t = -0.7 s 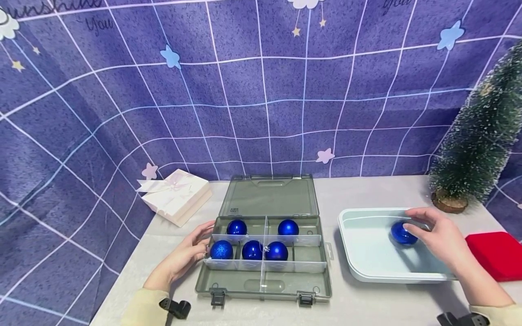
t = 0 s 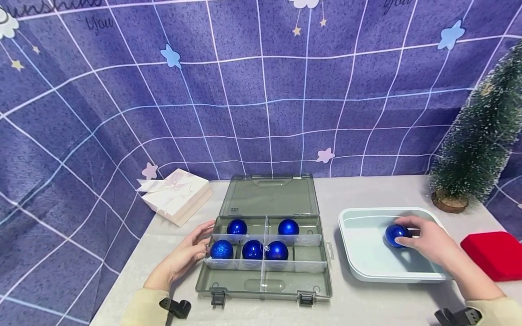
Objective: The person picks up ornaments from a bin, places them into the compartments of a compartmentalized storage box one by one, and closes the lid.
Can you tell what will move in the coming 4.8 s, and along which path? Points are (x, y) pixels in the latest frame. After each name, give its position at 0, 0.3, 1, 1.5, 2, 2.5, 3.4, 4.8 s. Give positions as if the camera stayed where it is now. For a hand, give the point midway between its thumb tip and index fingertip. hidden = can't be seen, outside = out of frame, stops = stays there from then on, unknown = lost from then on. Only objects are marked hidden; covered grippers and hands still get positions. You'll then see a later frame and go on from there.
glossy blue ball ornament: (397, 235) (397, 230) (365, 216) (328, 226) (309, 241) (308, 248) stops
left hand: (206, 236) (206, 236) (206, 237) (206, 236) (206, 237) (206, 236) (206, 234) (211, 185)
right hand: (390, 232) (390, 225) (363, 210) (324, 222) (301, 239) (299, 246) (301, 235) (314, 186)

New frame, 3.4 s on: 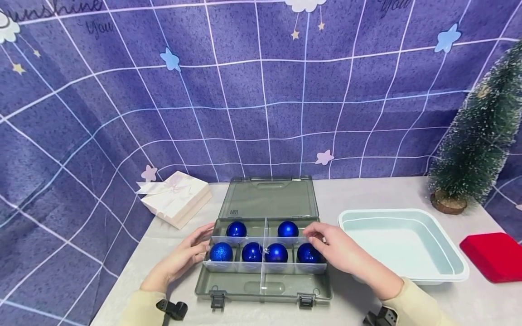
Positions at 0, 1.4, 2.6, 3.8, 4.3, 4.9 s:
left hand: (206, 236) (210, 187) (203, 175) (188, 196) (180, 217) (184, 263)
right hand: (301, 237) (313, 188) (316, 178) (321, 187) (324, 218) (326, 261)

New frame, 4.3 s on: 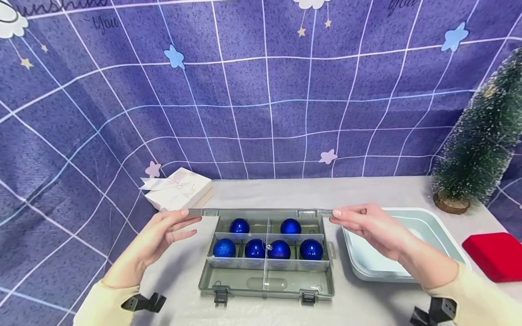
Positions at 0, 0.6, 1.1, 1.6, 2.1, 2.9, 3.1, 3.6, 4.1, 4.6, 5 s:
left hand: (185, 214) (188, 259) (194, 272) (206, 263) (279, 287) (293, 297) stops
right hand: (328, 216) (330, 259) (325, 280) (326, 281) (326, 281) (331, 298) (329, 308) (317, 313) (319, 312) (314, 310) (305, 295)

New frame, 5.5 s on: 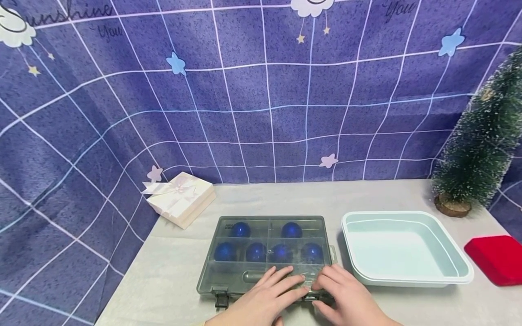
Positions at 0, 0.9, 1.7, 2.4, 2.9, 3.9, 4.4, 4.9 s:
left hand: (297, 303) (294, 301) (215, 295) (206, 298) (206, 298) unknown
right hand: (305, 299) (307, 294) (308, 293) (304, 291) (268, 312) (227, 312) (224, 311) (219, 318)

